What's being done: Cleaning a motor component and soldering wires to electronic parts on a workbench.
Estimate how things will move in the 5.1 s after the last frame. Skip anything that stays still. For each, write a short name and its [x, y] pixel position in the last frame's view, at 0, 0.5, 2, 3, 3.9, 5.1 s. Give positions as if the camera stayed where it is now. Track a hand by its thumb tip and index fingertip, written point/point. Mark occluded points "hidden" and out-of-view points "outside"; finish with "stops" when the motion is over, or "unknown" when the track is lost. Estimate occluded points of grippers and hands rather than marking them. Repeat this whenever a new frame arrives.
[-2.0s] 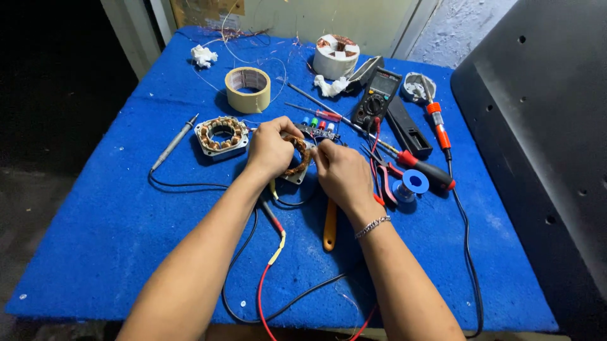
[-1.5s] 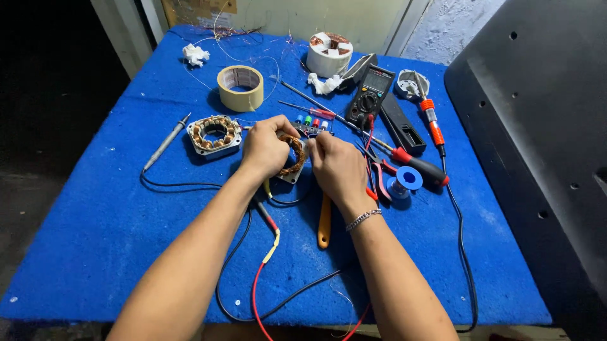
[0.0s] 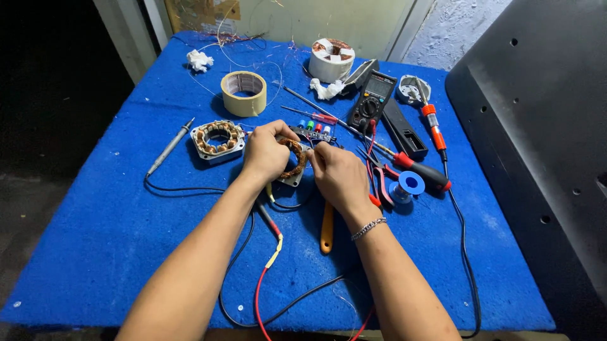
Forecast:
dark copper-wound motor stator: [291, 161] [292, 161] [279, 152] [281, 146] [295, 176] [276, 143]
orange-handled paintbrush: [327, 223] [327, 223] [327, 223] [348, 206] [370, 173] [309, 127]
red utility knife: [374, 200] [372, 198] [356, 164] stops
left hand: [276, 153]/[301, 143] [278, 154]/[301, 143] [267, 143]/[276, 132] [301, 154]/[279, 123] [271, 145]/[303, 162] [249, 104]/[277, 121]
right hand: [309, 154]/[319, 163] [311, 148]/[319, 156] [324, 194]/[327, 175] [348, 242]/[362, 206] [362, 211]/[363, 183] [324, 162]/[320, 144]

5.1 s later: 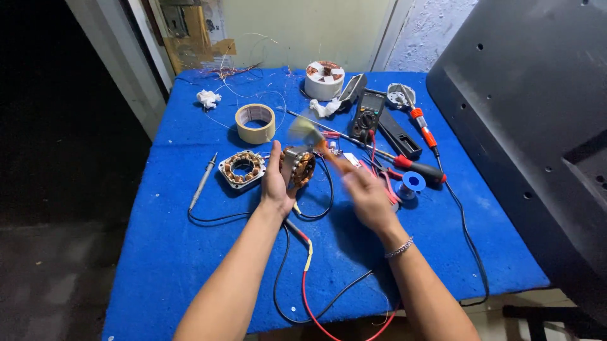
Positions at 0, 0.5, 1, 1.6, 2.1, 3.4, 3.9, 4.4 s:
dark copper-wound motor stator: [298, 168] [296, 162] [300, 163] [305, 167] [296, 163] [286, 161] [287, 161] [294, 166]
orange-handled paintbrush: [324, 152] [346, 159] [345, 187] [353, 178] [350, 183] [356, 169] [338, 188] [338, 188]
left hand: [273, 140]/[295, 149] [269, 138]/[297, 147] [280, 142]/[299, 147] [290, 141]/[303, 154] [267, 139]/[293, 148] [262, 142]/[282, 147] [266, 142]/[281, 148] [274, 141]/[287, 149]
right hand: [343, 179]/[336, 164] [379, 166]/[372, 156] [339, 181]/[334, 169] [357, 173]/[346, 169] [344, 179]/[337, 174] [345, 177]/[350, 159] [369, 182]/[356, 158] [362, 184]/[368, 155]

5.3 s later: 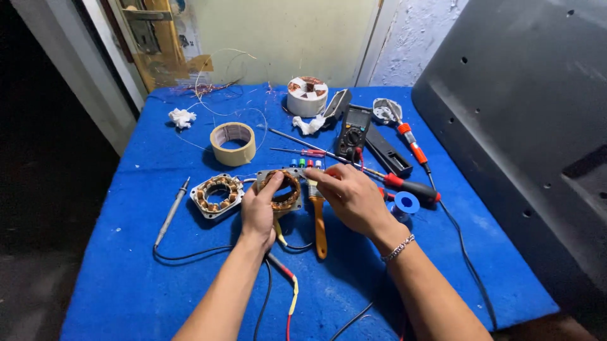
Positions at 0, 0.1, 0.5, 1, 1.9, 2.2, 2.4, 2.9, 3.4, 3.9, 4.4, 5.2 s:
red utility knife: [320, 184] [321, 185] [317, 188] [318, 188] [323, 182] [322, 181] [329, 185] [329, 185] [329, 185] [331, 191] [329, 189] [319, 190]
left hand: [281, 171]/[278, 175] [284, 173]/[279, 176] [282, 173]/[279, 174] [284, 174]/[281, 177] [296, 174]/[289, 180] [307, 180]/[298, 182] [296, 177]/[292, 180] [295, 176]/[291, 179] [298, 176]/[292, 180] [299, 176]/[294, 180] [302, 177]/[296, 181] [305, 178]/[299, 183]
right hand: [320, 184]/[306, 173] [320, 188]/[304, 177] [320, 193]/[307, 185] [320, 193]/[304, 183] [325, 189]/[311, 179] [321, 186]/[319, 182] [322, 187]/[322, 183] [322, 188]/[323, 183] [322, 189]/[320, 181] [321, 192]/[323, 185] [319, 186]/[319, 180] [317, 189]/[319, 186]

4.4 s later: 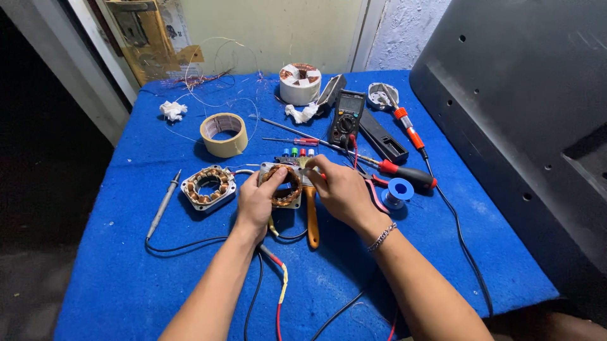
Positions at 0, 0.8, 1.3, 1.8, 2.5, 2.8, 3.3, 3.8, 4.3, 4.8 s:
dark copper-wound motor stator: [281, 186] [280, 185] [281, 187] [282, 187] [278, 183] [290, 182] [259, 182] stops
silver stator with cream and copper coils: [209, 189] [209, 189] [209, 189] [209, 189] [209, 189] [209, 189] [209, 189] [210, 185] [200, 169] [212, 175]
red utility knife: [320, 177] [309, 179] [307, 180] [309, 180] [324, 164] [327, 171] [325, 177] [322, 180] [324, 174] [313, 179]
left hand: [291, 166]/[286, 171] [295, 167]/[289, 173] [289, 167]/[286, 172] [293, 170]/[287, 174] [287, 166]/[281, 167] [309, 185]/[286, 164] [251, 165]/[235, 153] [225, 206]/[197, 170] [216, 164]/[192, 167] [230, 191]/[203, 161]
right hand: [310, 175]/[310, 169] [308, 178]/[311, 175] [305, 181]/[309, 178] [311, 175]/[312, 176] [320, 164]/[324, 161] [323, 176]/[327, 154] [320, 193]/[323, 172] [320, 195]/[327, 187] [313, 182]/[319, 165] [301, 194]/[306, 176]

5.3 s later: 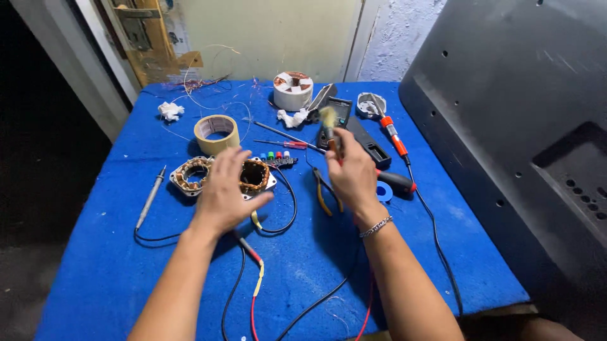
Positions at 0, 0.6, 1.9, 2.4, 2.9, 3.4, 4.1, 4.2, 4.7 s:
dark copper-wound motor stator: [254, 176] [246, 166] [267, 131] stops
orange-handled paintbrush: [332, 137] [312, 164] hidden [324, 155] stops
red utility knife: [339, 152] [321, 170] [356, 191] stops
switch block with colored buttons: [277, 159] [277, 159] [277, 159] [278, 171] [278, 175] [278, 176] [279, 168] [278, 168] [271, 170]
gray test probe with black lead: [151, 197] [151, 197] [151, 197] [151, 197] [140, 179] [147, 179] stops
left hand: [273, 195]/[251, 152] [263, 182]/[236, 143] [202, 234]/[205, 203] [179, 209]/[159, 187] [156, 187]/[151, 188] stops
right hand: [330, 155]/[333, 131] [315, 180]/[316, 166] [293, 174]/[291, 155] [281, 179]/[285, 161] [290, 190]/[293, 171] [286, 189]/[289, 160] [296, 184]/[291, 157] [294, 185]/[290, 157] [288, 184]/[281, 161]

